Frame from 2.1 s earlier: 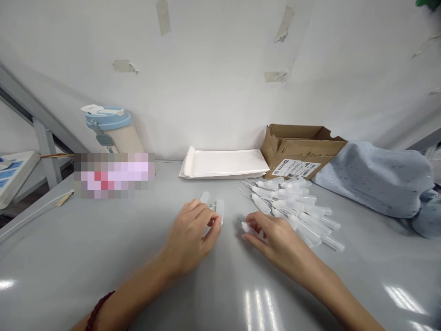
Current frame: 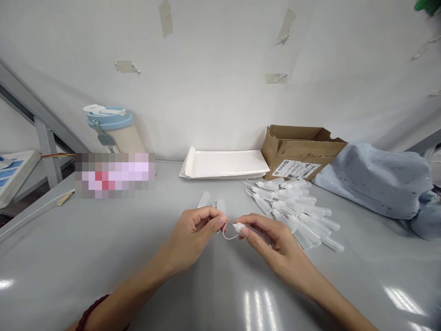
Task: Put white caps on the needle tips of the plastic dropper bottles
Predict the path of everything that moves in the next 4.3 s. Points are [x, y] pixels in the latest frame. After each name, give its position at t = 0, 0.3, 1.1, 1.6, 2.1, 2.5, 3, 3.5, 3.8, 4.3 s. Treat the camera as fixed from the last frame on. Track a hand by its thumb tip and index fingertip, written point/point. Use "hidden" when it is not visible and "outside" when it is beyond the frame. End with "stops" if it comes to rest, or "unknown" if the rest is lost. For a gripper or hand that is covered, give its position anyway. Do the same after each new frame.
translucent dropper bottle with tethered cap: [250, 232] [251, 232] [250, 233] [248, 231] [242, 222] [243, 223] [242, 218] [195, 212] [190, 213] [190, 215]
left hand: [226, 216]/[226, 233] [226, 216]/[225, 233] [225, 219]/[226, 233] [223, 214]/[227, 231] [218, 209]/[214, 227] [219, 215]/[217, 233] [217, 206]/[221, 223] [201, 203]/[194, 218] [192, 195]/[183, 218] [192, 200]/[192, 205]
right hand: [242, 229]/[230, 226] [242, 229]/[230, 227] [241, 228]/[230, 230] [238, 229]/[228, 228] [241, 227]/[234, 224] [243, 226]/[235, 230] [245, 223]/[236, 222] [257, 207]/[253, 200] [259, 207]/[253, 205] [262, 208]/[255, 207]

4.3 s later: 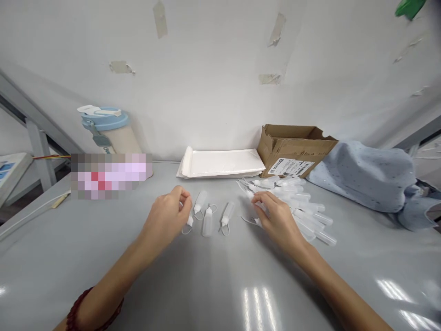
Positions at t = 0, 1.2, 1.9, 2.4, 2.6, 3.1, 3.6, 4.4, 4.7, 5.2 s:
translucent dropper bottle with tethered cap: [264, 223] [238, 220] [240, 223] [239, 223] [239, 223] [240, 222] [240, 223] [238, 223] [238, 222] [219, 198]
left hand: [190, 199]/[190, 204] [219, 212]/[221, 217] [221, 211]/[224, 220] [221, 211]/[223, 221] [220, 211]/[221, 221] [221, 214]/[223, 223] [225, 219]/[226, 224] [223, 216]/[223, 229] [224, 218]/[224, 231] [210, 207]/[203, 224]
right hand: [258, 205]/[251, 205] [248, 226]/[231, 211] [245, 231]/[231, 215] [244, 232]/[231, 217] [244, 232]/[231, 216] [246, 232]/[231, 216] [245, 231]/[230, 216] [248, 234]/[229, 217] [249, 234]/[228, 218] [246, 217]/[243, 201]

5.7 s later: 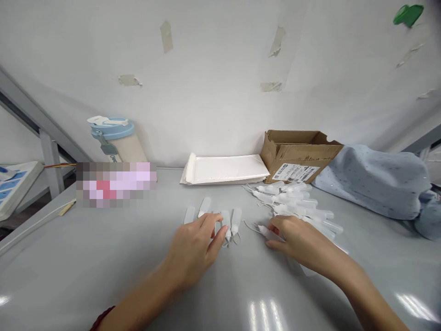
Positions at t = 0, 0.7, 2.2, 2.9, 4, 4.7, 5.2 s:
translucent dropper bottle with tethered cap: [273, 235] [254, 235] [247, 234] [247, 236] [243, 237] [212, 213] [223, 214]
left hand: [223, 229]/[223, 224] [223, 222]/[226, 235] [221, 225]/[228, 237] [226, 229]/[231, 240] [222, 218]/[224, 240] [206, 218]/[198, 230] [208, 221]/[192, 239]
right hand: [272, 238]/[276, 240] [251, 240]/[251, 236] [249, 239]/[240, 229] [254, 237]/[237, 232] [248, 238]/[232, 231] [270, 231]/[282, 244] [298, 254]/[307, 262]

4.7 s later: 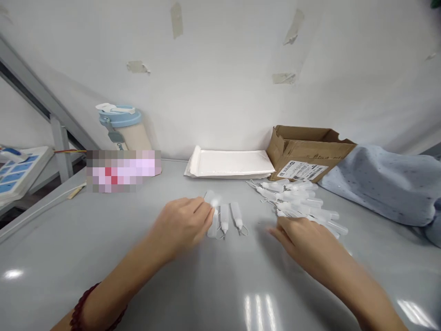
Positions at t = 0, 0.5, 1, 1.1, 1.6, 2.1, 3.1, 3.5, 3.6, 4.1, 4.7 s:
translucent dropper bottle with tethered cap: [214, 205] [227, 207] stops
translucent dropper bottle with tethered cap: [305, 250] [304, 249] [312, 256] [309, 255] [255, 249] [255, 237] [265, 255] [265, 255] [266, 255] [264, 256] [261, 253]
left hand: [209, 210]/[200, 221] [211, 213]/[193, 230] [219, 220]/[197, 233] [222, 222]/[200, 240] [231, 231]/[248, 210] [233, 233]/[245, 215] [237, 243]/[242, 247] [237, 246]/[244, 250] [237, 246]/[243, 251] [230, 245]/[240, 251] [237, 244]/[243, 248]
right hand: [272, 227]/[283, 240] [299, 251]/[308, 260] [311, 249]/[310, 258] [303, 248]/[303, 256] [254, 235]/[246, 233] [250, 243]/[242, 235] [256, 248]/[264, 271] [257, 249]/[257, 270] [256, 249]/[260, 271] [253, 251]/[272, 272] [251, 251]/[265, 270]

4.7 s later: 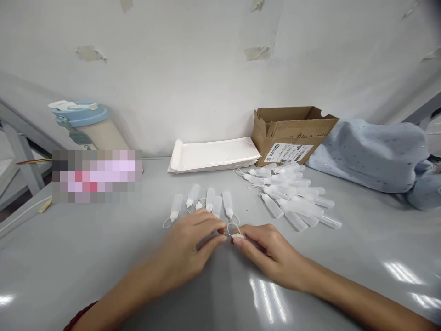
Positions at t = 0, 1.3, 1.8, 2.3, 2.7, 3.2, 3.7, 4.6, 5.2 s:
translucent dropper bottle with tethered cap: [245, 241] [220, 205] [200, 204] stops
translucent dropper bottle with tethered cap: [271, 206] hidden [269, 204] [263, 209] [246, 231] [253, 232] [256, 226] [250, 242] [251, 244]
translucent dropper bottle with tethered cap: hidden hidden hidden [258, 196] [237, 206] stops
left hand: [222, 235]/[228, 238] [204, 211]/[204, 222] [205, 210]/[195, 222] [209, 216]/[209, 225] [220, 228]/[229, 209] [228, 241]/[235, 242] [224, 232]/[230, 234] [227, 237]/[232, 243] [225, 239]/[233, 244]
right hand: [236, 240]/[252, 257] [250, 217]/[244, 210] [266, 201]/[271, 204] [258, 206]/[256, 201] [247, 235]/[233, 223] [254, 235]/[237, 223] [250, 226]/[241, 219] [244, 246]/[233, 242] [244, 244]/[233, 245]

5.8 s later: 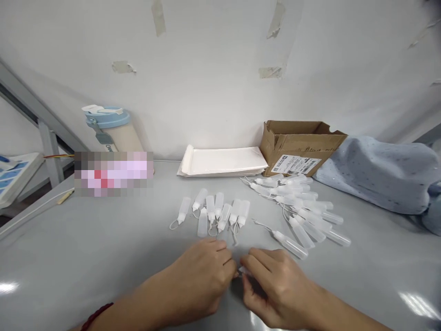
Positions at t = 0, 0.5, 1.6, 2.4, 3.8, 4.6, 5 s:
translucent dropper bottle with tethered cap: [251, 275] [255, 250] [262, 248] [241, 210] [198, 203] stops
translucent dropper bottle with tethered cap: [235, 211] [235, 211] [235, 211] hidden [246, 225] [244, 235] [244, 234]
left hand: [221, 273]/[222, 284] [229, 242]/[234, 241] [237, 250]/[241, 248] [216, 226]/[219, 233] [224, 231]/[224, 237] [224, 235]/[221, 245] [224, 233]/[225, 241]
right hand: [247, 274]/[247, 285] [252, 254]/[241, 246] [263, 243]/[250, 244] [269, 218]/[262, 203] [265, 227]/[245, 219] [261, 244]/[239, 233] [260, 242]/[240, 231]

